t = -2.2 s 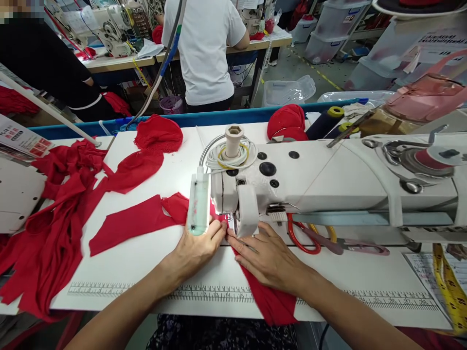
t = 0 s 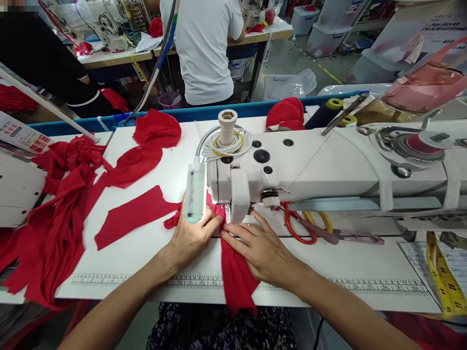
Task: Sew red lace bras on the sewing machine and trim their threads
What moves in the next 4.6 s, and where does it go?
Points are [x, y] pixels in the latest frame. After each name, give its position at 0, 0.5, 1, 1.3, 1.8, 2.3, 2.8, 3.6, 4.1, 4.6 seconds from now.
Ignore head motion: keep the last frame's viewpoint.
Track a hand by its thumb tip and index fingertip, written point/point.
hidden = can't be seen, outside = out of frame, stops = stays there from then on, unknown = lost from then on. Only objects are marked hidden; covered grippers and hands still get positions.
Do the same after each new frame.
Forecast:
left hand: [208, 221]/[222, 216] [212, 225]/[223, 221] [199, 222]/[216, 221] [201, 222]/[221, 221] [209, 221]/[221, 220] [208, 222]/[220, 223] [215, 221]/[224, 220] [219, 233]/[225, 227] [216, 224]/[224, 217] [212, 220]/[222, 216]
right hand: [244, 248]/[222, 237] [247, 246]/[224, 238] [250, 246]/[232, 245] [249, 245]/[225, 240] [246, 243]/[224, 236] [248, 246]/[220, 238] [247, 242]/[223, 236] [246, 248]/[227, 247] [248, 246]/[223, 239] [248, 241]/[223, 227]

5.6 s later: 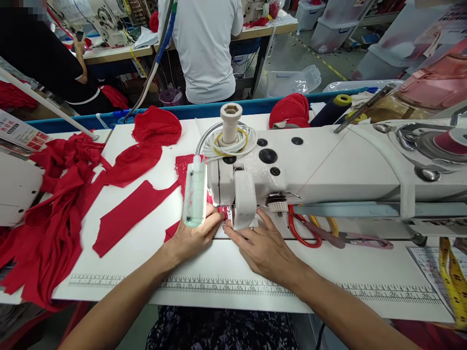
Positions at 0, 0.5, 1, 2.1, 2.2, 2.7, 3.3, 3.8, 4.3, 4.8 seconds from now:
red lace bra with side wings: [210, 201] [211, 200] hidden [150, 242] [146, 272] [160, 270] [193, 265] [198, 253] stops
right hand: [243, 240]/[225, 228] [245, 226]/[229, 221] [246, 225]/[234, 223] [159, 251]/[119, 254] [138, 254]/[116, 258] [191, 268]/[189, 240] [225, 272]/[228, 272] [227, 258]/[229, 258] [229, 253]/[229, 254] [231, 252]/[227, 247]

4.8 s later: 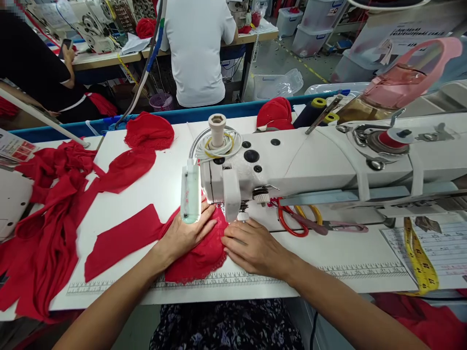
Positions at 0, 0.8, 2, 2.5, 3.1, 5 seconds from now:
red lace bra with side wings: [198, 251] [185, 255] [177, 269] [175, 266] [153, 279] [30, 318]
left hand: [211, 222]/[215, 208] [197, 227]/[201, 214] [186, 236]/[182, 213] [152, 230]/[153, 219] [137, 272]/[149, 265] unknown
right hand: [227, 247]/[223, 243] [227, 242]/[222, 239] [244, 242]/[240, 237] [180, 212]/[177, 209] [156, 218]/[155, 220] unknown

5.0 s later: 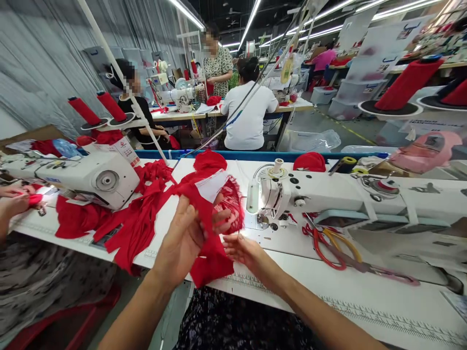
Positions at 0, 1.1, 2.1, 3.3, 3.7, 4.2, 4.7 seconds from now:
red lace bra with side wings: [212, 214] [300, 236] [294, 254] [293, 262] [292, 262] [290, 256] [289, 255]
left hand: [196, 203]/[202, 187] [197, 207]/[204, 198] [284, 287]/[274, 256] [280, 277]/[272, 251] [277, 275]/[272, 249] [261, 255]/[266, 254] [259, 258]/[270, 253]

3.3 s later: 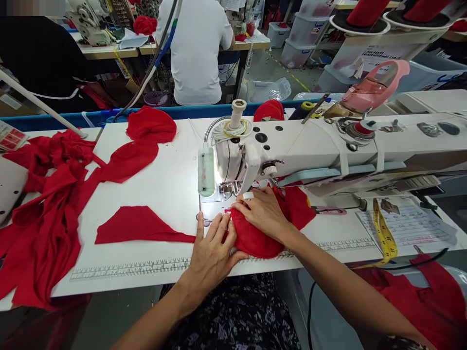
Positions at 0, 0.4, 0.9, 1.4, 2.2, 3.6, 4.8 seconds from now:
red lace bra with side wings: [257, 229] [256, 230] [253, 224] [253, 223] [255, 225] hidden [140, 239]
left hand: [245, 248]/[236, 223] [242, 248]/[236, 222] [225, 231]/[231, 227] [224, 234]/[234, 226] [171, 254]/[177, 242] unknown
right hand: [234, 202]/[241, 210] [241, 208]/[239, 210] [240, 238]/[237, 217] [239, 240]/[236, 218] [281, 250]/[267, 240] [161, 215]/[154, 220] [210, 279]/[226, 268]

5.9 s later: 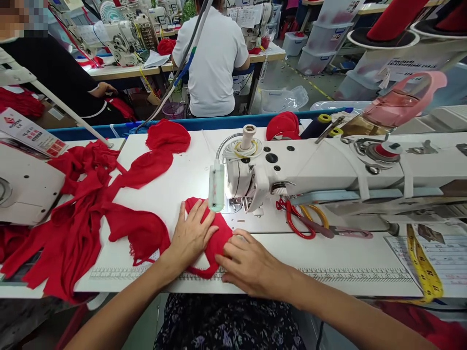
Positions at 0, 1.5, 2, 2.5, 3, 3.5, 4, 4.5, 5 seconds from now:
red lace bra with side wings: [171, 241] [202, 261] [211, 262] [187, 277] stops
red lace bra cup: [147, 168] [147, 168] [147, 168] [147, 168] [137, 166] [212, 262] [211, 272] [178, 269] [191, 260]
left hand: [215, 225]/[216, 211] [226, 228]/[230, 212] [231, 226]/[235, 213] [174, 180]/[177, 179] [116, 149]/[125, 153] [165, 268]/[166, 265] [205, 304]/[209, 269] [181, 217]/[189, 215] [214, 219]/[213, 221]
right hand: [222, 275]/[218, 261] [238, 222]/[235, 217] [248, 213]/[247, 220] [247, 215]/[246, 219] [243, 235]/[234, 233] [234, 260]/[230, 270] [213, 272]/[212, 257] [201, 266]/[213, 280] [235, 228]/[227, 223]

